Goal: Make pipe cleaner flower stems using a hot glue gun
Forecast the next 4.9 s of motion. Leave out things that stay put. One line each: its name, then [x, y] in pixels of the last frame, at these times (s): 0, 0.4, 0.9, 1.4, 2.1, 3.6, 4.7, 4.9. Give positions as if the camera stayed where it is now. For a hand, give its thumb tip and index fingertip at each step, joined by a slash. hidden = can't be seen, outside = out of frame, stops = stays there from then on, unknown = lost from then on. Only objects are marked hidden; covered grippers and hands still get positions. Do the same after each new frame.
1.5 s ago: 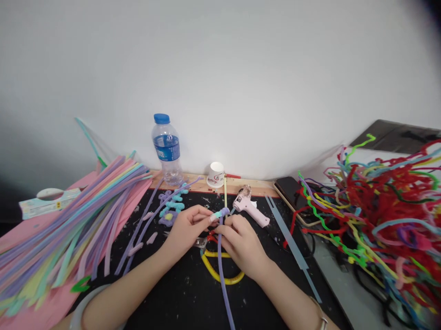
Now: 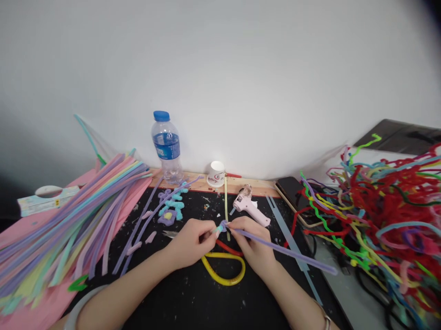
purple pipe cleaner with teal piece: [248, 235] [247, 228] [243, 224] [244, 226] [247, 229] [245, 237] [245, 234] [246, 233]
left hand: [217, 233]/[206, 243] [215, 250]/[204, 254] [218, 250]/[204, 255] [222, 225]/[219, 235] [229, 245]/[222, 233] [219, 219]/[220, 234] [218, 229]/[226, 229] [221, 232]/[226, 233]
right hand: [233, 229]/[226, 231] [230, 231]/[226, 237] [226, 232]/[225, 237] [228, 228]/[227, 233] [233, 223]/[239, 236] [234, 229]/[232, 238] stops

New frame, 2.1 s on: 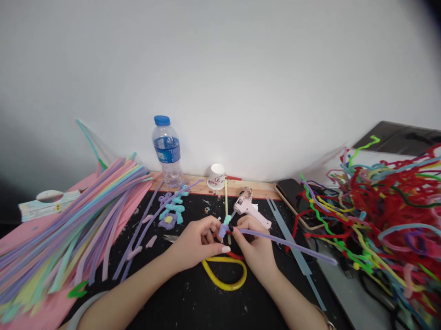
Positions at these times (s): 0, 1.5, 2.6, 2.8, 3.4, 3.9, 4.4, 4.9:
pale pink hot glue gun: [248, 206] [248, 206] [248, 206] [248, 206] [249, 206] [252, 217] [246, 222] [247, 221]
purple pipe cleaner with teal piece: [248, 232] [246, 240] [246, 238] [246, 236] [219, 200] [210, 196] stops
left hand: [230, 249]/[223, 237] [219, 223]/[221, 238] [219, 233]/[227, 233] [222, 235]/[227, 237] [217, 222]/[217, 222] [211, 214]/[211, 215] stops
right hand: [234, 227]/[240, 240] [235, 233]/[233, 242] [233, 232]/[235, 244] [234, 231]/[234, 244] [252, 216]/[254, 204] [244, 226]/[240, 222] [239, 230]/[237, 232] [240, 229]/[241, 234]

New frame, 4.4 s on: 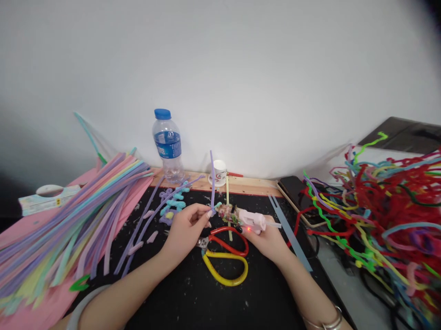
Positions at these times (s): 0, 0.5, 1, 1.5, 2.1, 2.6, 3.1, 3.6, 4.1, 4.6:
pale pink hot glue gun: [248, 218] [249, 218] [248, 217] [249, 219] [247, 218] [254, 202] stops
purple pipe cleaner with teal piece: [213, 192] [211, 193] [209, 191] [213, 191] [208, 190] [217, 194] [248, 220] [246, 220] [247, 226] [246, 233]
left hand: [213, 212]/[213, 213] [213, 210]/[212, 212] [211, 208]/[211, 209] [212, 213]/[213, 213] [211, 209]/[210, 209] [213, 215]/[216, 216] [223, 236]/[231, 237] [224, 234]/[230, 234] [217, 226]/[221, 227] [217, 221]/[219, 228]
right hand: [240, 227]/[239, 229] [242, 225]/[242, 231] [242, 226]/[245, 233] [240, 227]/[244, 233] [241, 226]/[243, 231] [256, 211]/[258, 200] [239, 222]/[240, 231] [239, 220]/[240, 230] [239, 225]/[235, 228] [240, 230]/[231, 227]

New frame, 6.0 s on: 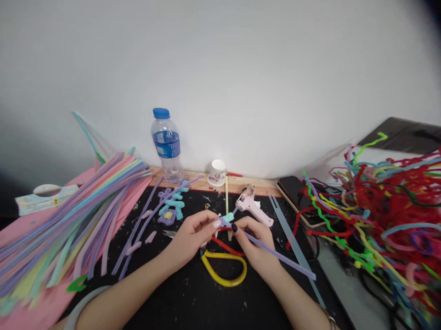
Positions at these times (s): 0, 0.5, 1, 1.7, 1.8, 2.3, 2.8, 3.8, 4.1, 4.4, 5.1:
purple pipe cleaner with teal piece: [244, 234] [246, 235] [246, 235] [247, 235] [247, 235] [246, 236] [246, 238] [244, 227] [244, 228] [245, 226] [241, 223]
left hand: [221, 221]/[222, 228] [226, 227]/[226, 233] [224, 226]/[224, 233] [224, 228]/[226, 234] [224, 228]/[226, 234] [223, 226]/[224, 234] [223, 225]/[224, 234] [224, 240]/[223, 220] [219, 232]/[227, 230] [224, 237]/[228, 239] [227, 239]/[229, 241]

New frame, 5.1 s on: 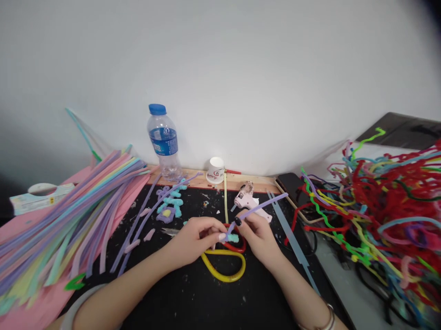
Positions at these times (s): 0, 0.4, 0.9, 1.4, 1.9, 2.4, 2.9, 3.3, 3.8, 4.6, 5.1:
pale pink hot glue gun: [249, 202] [249, 202] [255, 201] [244, 215] [243, 214] [243, 214] [243, 215] [243, 215] [252, 197] [244, 201] [244, 201]
purple pipe cleaner with teal piece: [239, 220] [219, 201] [209, 192] [209, 193] [209, 193] [209, 193] [208, 192] [207, 190] [207, 190] [246, 222] [240, 229]
left hand: [225, 236]/[228, 238] [215, 214]/[217, 216] [208, 207]/[209, 207] [207, 208]/[208, 207] [207, 208]/[209, 208] [207, 208]/[208, 207] [206, 207]/[208, 206] [206, 205]/[206, 204] [206, 205]/[207, 205] [221, 232]/[229, 235] [218, 220]/[221, 221]
right hand: [236, 220]/[236, 230] [251, 210]/[255, 196] [246, 212]/[245, 207] [237, 224]/[235, 227] [237, 223]/[235, 225] [237, 223]/[237, 227] [237, 224]/[238, 229] [238, 224]/[238, 229] [252, 209]/[250, 204] [241, 221]/[238, 227] [238, 227]/[227, 226]

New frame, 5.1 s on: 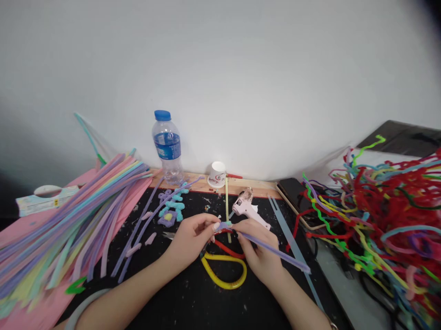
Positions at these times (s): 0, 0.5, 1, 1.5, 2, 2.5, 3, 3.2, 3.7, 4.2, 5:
left hand: [220, 224]/[222, 225] [216, 217]/[218, 217] [216, 218]/[218, 217] [220, 222]/[219, 217] [225, 227]/[222, 221] [224, 228]/[221, 220] [225, 231]/[224, 227] [225, 231]/[225, 230] [226, 233]/[225, 235] stops
right hand: [240, 232]/[229, 231] [235, 237]/[225, 234] [237, 231]/[231, 231] [239, 227]/[234, 229] [233, 229]/[231, 238] [232, 229]/[234, 232] [234, 225]/[233, 230] [233, 227]/[232, 231] [233, 228]/[233, 233] stops

